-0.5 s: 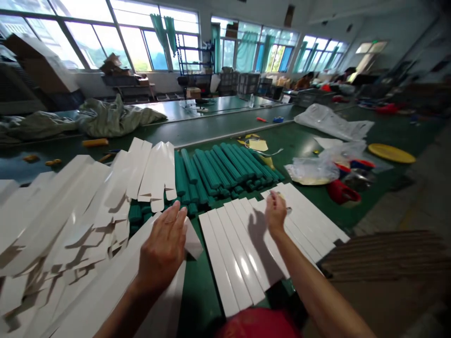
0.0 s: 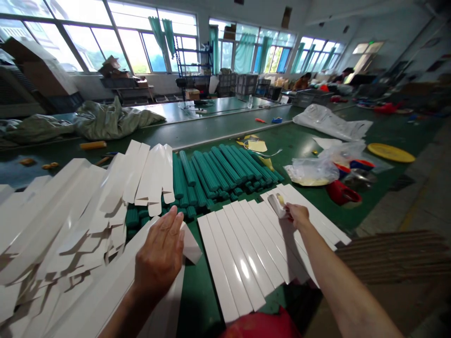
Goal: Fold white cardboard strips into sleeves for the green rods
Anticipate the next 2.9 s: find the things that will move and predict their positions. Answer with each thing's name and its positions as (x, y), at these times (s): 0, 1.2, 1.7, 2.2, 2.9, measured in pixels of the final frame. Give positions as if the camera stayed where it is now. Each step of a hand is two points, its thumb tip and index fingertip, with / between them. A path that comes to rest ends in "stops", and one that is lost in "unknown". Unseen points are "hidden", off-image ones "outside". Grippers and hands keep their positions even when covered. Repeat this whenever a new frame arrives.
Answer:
white cardboard sleeve box: (187, 241) (158, 250) (156, 244) (155, 247) (168, 242)
left hand: (182, 231)/(186, 216) (174, 235)/(177, 214) (181, 231)/(176, 211) (176, 235)/(165, 211) (178, 237)/(167, 208)

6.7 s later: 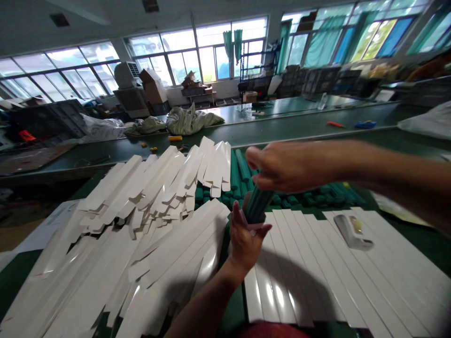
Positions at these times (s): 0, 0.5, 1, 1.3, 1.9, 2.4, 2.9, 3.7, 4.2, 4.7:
white cardboard sleeve box: (252, 223) (243, 215) (238, 215) (236, 219) (236, 218) (236, 217) (243, 226) (253, 229) (255, 227) (241, 227)
left hand: (270, 226)/(236, 204) (257, 224)/(228, 203) (232, 212)/(236, 204) (234, 213)/(232, 197) (233, 206)/(237, 195) (238, 211)/(241, 196) (236, 211)/(247, 198) (241, 214)/(252, 200) (242, 214)/(253, 200) (238, 214)/(246, 201)
right hand: (246, 181)/(250, 170) (251, 201)/(241, 204) (243, 202)/(235, 201) (247, 200)/(232, 197) (226, 222)/(233, 197) (226, 222)/(231, 196) (228, 228)/(230, 201) (367, 225)/(366, 229) (374, 240)/(369, 240) (349, 226)/(361, 237)

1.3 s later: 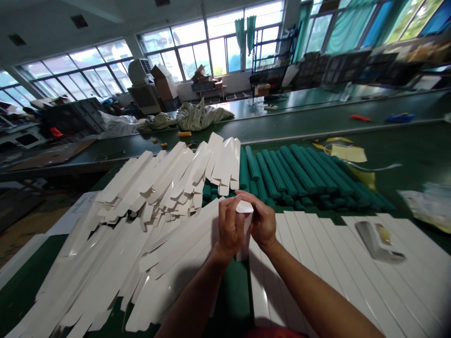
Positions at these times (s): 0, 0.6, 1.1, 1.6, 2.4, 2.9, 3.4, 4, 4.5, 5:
white cardboard sleeve box: (244, 223) (245, 219) (247, 217) (273, 225) (306, 229) (308, 228) (262, 222) (244, 217) (237, 218) (236, 221)
left hand: (242, 216)/(240, 199) (241, 208)/(246, 196) (246, 213)/(250, 198) (244, 213)/(257, 200) (250, 217)/(262, 203) (251, 216)/(263, 203) (246, 217)/(255, 203) (253, 214)/(250, 196) (253, 219)/(254, 201) (244, 215)/(236, 195)
right hand: (257, 203)/(240, 198) (233, 223)/(241, 197) (233, 223)/(239, 196) (235, 230)/(238, 202) (398, 236)/(396, 240) (407, 253)/(399, 252) (376, 236)/(391, 249) (259, 209)/(259, 212) (251, 206)/(264, 211) (235, 237)/(242, 227)

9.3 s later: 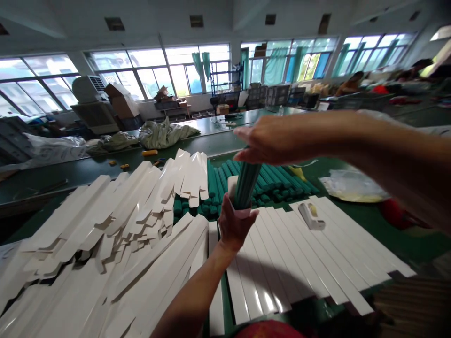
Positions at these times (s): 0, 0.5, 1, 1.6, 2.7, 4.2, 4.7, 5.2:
white cardboard sleeve box: (240, 208) (239, 194) (235, 201) (234, 203) (239, 206) (247, 200) (246, 198) (235, 201)
bundle of green rods: (247, 180) (240, 195) hidden hidden hidden hidden hidden hidden
left hand: (257, 212)/(229, 193) (259, 206)/(226, 186) (234, 200)/(236, 191) (236, 199)/(232, 183) (236, 199)/(242, 185) (236, 201)/(247, 186) (234, 200)/(246, 185) (234, 195)/(241, 184)
right hand: (250, 122)/(245, 131) (251, 180)/(243, 184) (240, 183)/(237, 189) (248, 190)/(235, 183) (229, 206)/(236, 182) (321, 205)/(319, 207) unknown

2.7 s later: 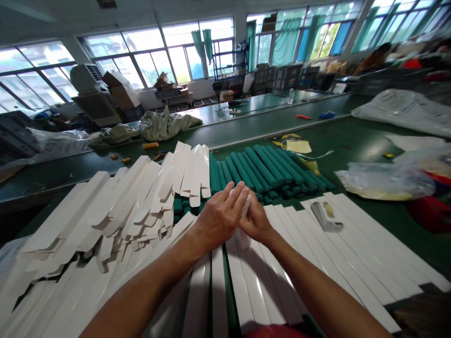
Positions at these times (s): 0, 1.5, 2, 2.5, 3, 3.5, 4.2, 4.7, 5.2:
white cardboard sleeve box: (218, 284) (218, 284) (218, 284) (218, 284) (218, 284) (218, 284) (218, 284) (215, 279) (223, 302)
white cardboard sleeve box: (245, 221) (258, 217) (257, 215) (239, 219) (237, 215) (228, 222) (240, 205) (240, 218) (278, 267)
left hand: (240, 208)/(248, 190) (240, 210)/(254, 194) (238, 209)/(253, 192) (237, 204)/(247, 190) (240, 205)/(230, 176) (236, 208)/(240, 189) (209, 230)/(206, 222) (225, 285)/(212, 269) (187, 271)/(170, 251)
right hand: (232, 214)/(240, 186) (340, 206)/(337, 208) unknown

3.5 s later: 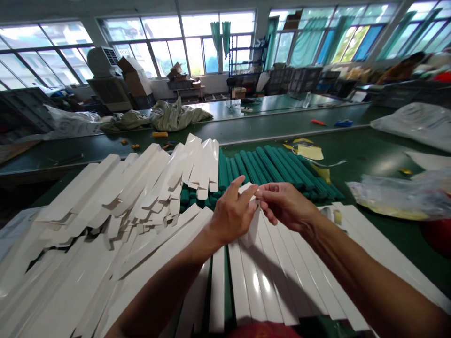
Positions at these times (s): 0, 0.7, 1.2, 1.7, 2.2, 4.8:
white cardboard sleeve box: (218, 284) (218, 284) (217, 269) (224, 290) stops
white cardboard sleeve box: (249, 214) (251, 201) (248, 215) (281, 268) (286, 259) (286, 259)
white cardboard sleeve box: hidden (170, 262) (170, 262) (170, 262) (189, 244) (255, 222)
left hand: (252, 203)/(258, 184) (217, 222)/(213, 213) (226, 275)/(213, 259) (192, 257)/(176, 236) (205, 264)/(210, 232) (269, 227)/(239, 200)
right hand: (254, 191)/(260, 197) (243, 197)/(258, 194) (242, 200)/(256, 195) (272, 230)/(282, 229) (225, 253)/(214, 222) unknown

